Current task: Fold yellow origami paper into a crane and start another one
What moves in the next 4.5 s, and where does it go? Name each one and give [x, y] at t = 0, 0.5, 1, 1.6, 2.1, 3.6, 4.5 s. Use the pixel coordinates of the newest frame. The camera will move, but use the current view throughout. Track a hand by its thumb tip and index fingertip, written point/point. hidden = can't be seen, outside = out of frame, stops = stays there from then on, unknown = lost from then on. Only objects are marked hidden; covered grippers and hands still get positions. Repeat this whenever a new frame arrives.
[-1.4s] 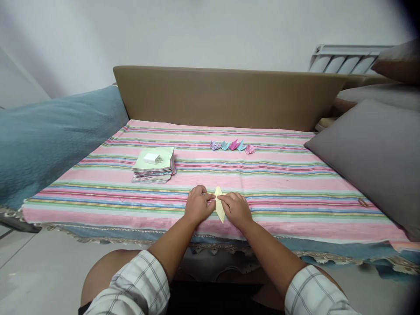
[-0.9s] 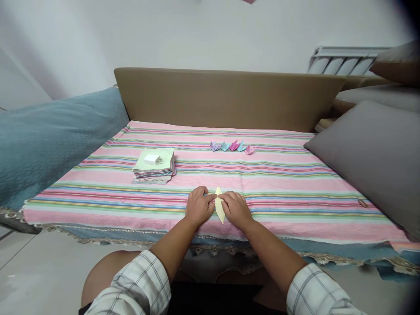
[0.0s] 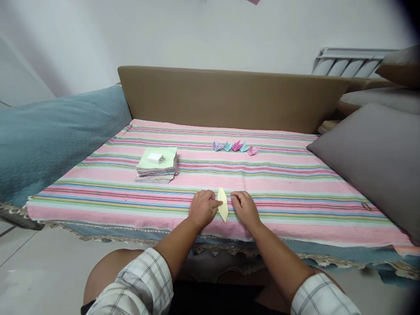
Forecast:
yellow origami paper: [222, 205] [222, 204] [222, 201] [221, 197] [222, 200] [220, 202] [219, 195]
left hand: [217, 204]/[222, 204] [216, 203]/[222, 204] [215, 202]/[222, 198] [223, 193]/[220, 197] [221, 195]/[218, 202] [217, 208]/[217, 204] [216, 200]/[214, 203]
right hand: [232, 196]/[228, 193] [227, 198]/[224, 195] [225, 195]/[228, 189] [228, 193]/[230, 189] [224, 195]/[229, 194] [227, 204]/[220, 202] [222, 199]/[224, 204]

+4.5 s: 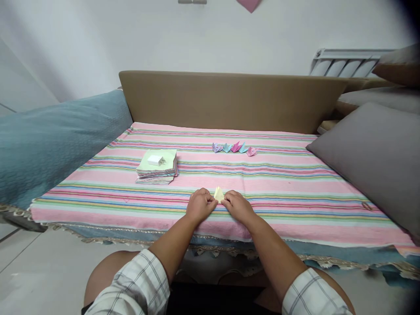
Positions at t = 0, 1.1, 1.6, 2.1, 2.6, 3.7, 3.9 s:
left hand: [216, 201]/[214, 204] [215, 200]/[212, 204] [215, 199]/[213, 204] [215, 199]/[213, 204] [216, 200]/[213, 202] [217, 201]/[217, 196] [217, 201]/[217, 196]

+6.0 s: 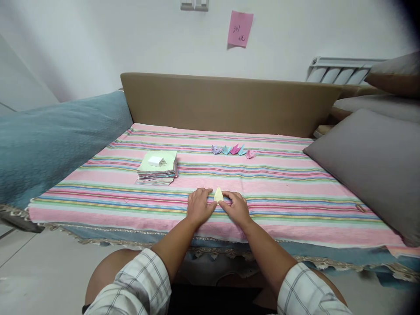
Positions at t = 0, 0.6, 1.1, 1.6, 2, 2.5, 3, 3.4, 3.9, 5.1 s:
yellow origami paper: [219, 196] [220, 188] [230, 184] [227, 185] [226, 187] [225, 188] [225, 190] [226, 192] [226, 195] [222, 190]
left hand: [215, 203]/[213, 191] [225, 195]/[220, 191] [232, 183]/[231, 186] [228, 185]/[227, 188] [227, 186]/[229, 189] [226, 188]/[229, 190] [228, 190]/[226, 193] [228, 192]/[226, 196] [229, 195]/[225, 197] [226, 187]/[224, 189]
right hand: [221, 201]/[220, 193] [222, 195]/[226, 183] [237, 183]/[236, 180] [231, 183]/[230, 180] [231, 187]/[229, 183] [230, 189]/[228, 185] [229, 190]/[227, 182] [231, 191]/[227, 179] [232, 192]/[232, 191] [229, 190]/[229, 190]

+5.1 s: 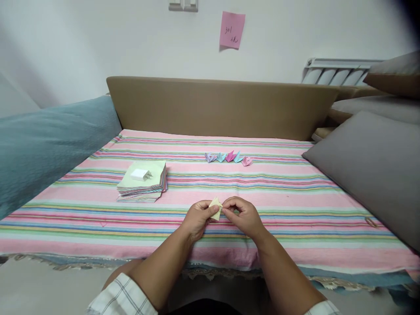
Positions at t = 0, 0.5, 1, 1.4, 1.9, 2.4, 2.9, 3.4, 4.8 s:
yellow origami paper: [216, 209] [213, 207] [212, 207] [213, 207] [214, 208] [213, 205] [217, 201] [221, 209] [217, 205]
left hand: [220, 206]/[219, 207] [219, 205]/[217, 206] [218, 205]/[216, 206] [217, 204]/[216, 206] [216, 204]/[213, 207] [217, 204]/[215, 206] [217, 206]/[211, 211] [221, 211]/[214, 212] [215, 202]/[215, 206]

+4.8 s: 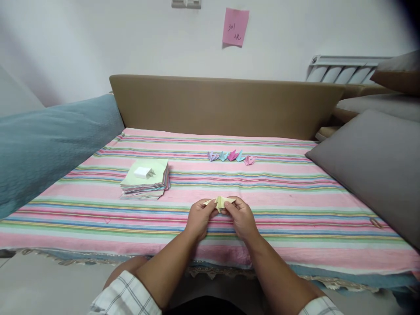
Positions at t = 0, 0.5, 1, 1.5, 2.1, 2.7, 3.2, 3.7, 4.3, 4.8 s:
left hand: [219, 200]/[218, 204] [220, 202]/[218, 209] [218, 199]/[225, 206] [219, 200]/[223, 209] [210, 199]/[223, 208] [225, 207]/[215, 209] [220, 204]/[216, 208] [225, 209]/[218, 213] [228, 212]/[220, 213] [223, 208]/[218, 209]
right hand: [225, 202]/[225, 201] [224, 199]/[223, 205] [223, 200]/[223, 209] [220, 201]/[223, 205] [230, 200]/[220, 206] [223, 203]/[226, 212] [228, 204]/[226, 200] [231, 202]/[233, 199] [226, 204]/[229, 198] [224, 205]/[223, 203]

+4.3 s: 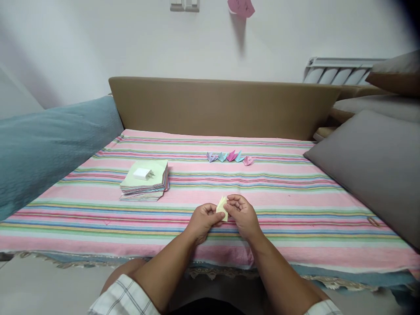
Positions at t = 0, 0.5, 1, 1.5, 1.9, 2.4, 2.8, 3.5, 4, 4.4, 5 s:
yellow origami paper: [222, 208] [219, 204] [214, 201] [220, 199] [220, 201] [220, 203] [226, 205] [225, 204] [224, 210] [222, 209] [223, 213]
left hand: [227, 213]/[219, 214] [222, 209]/[217, 210] [217, 205]/[212, 207] [221, 207]/[220, 204] [221, 207]/[220, 207] [223, 209]/[219, 210] [222, 211]/[222, 210] [223, 210]/[219, 212] [227, 217]/[220, 215] [224, 213]/[219, 212] [225, 217]/[226, 215]
right hand: [225, 205]/[228, 199] [223, 206]/[222, 204] [221, 210]/[221, 210] [223, 206]/[228, 203] [224, 207]/[226, 205] [222, 209]/[226, 204] [224, 210]/[225, 206] [224, 209]/[224, 208] [224, 209]/[225, 214] [227, 208]/[225, 203] [226, 212]/[224, 201]

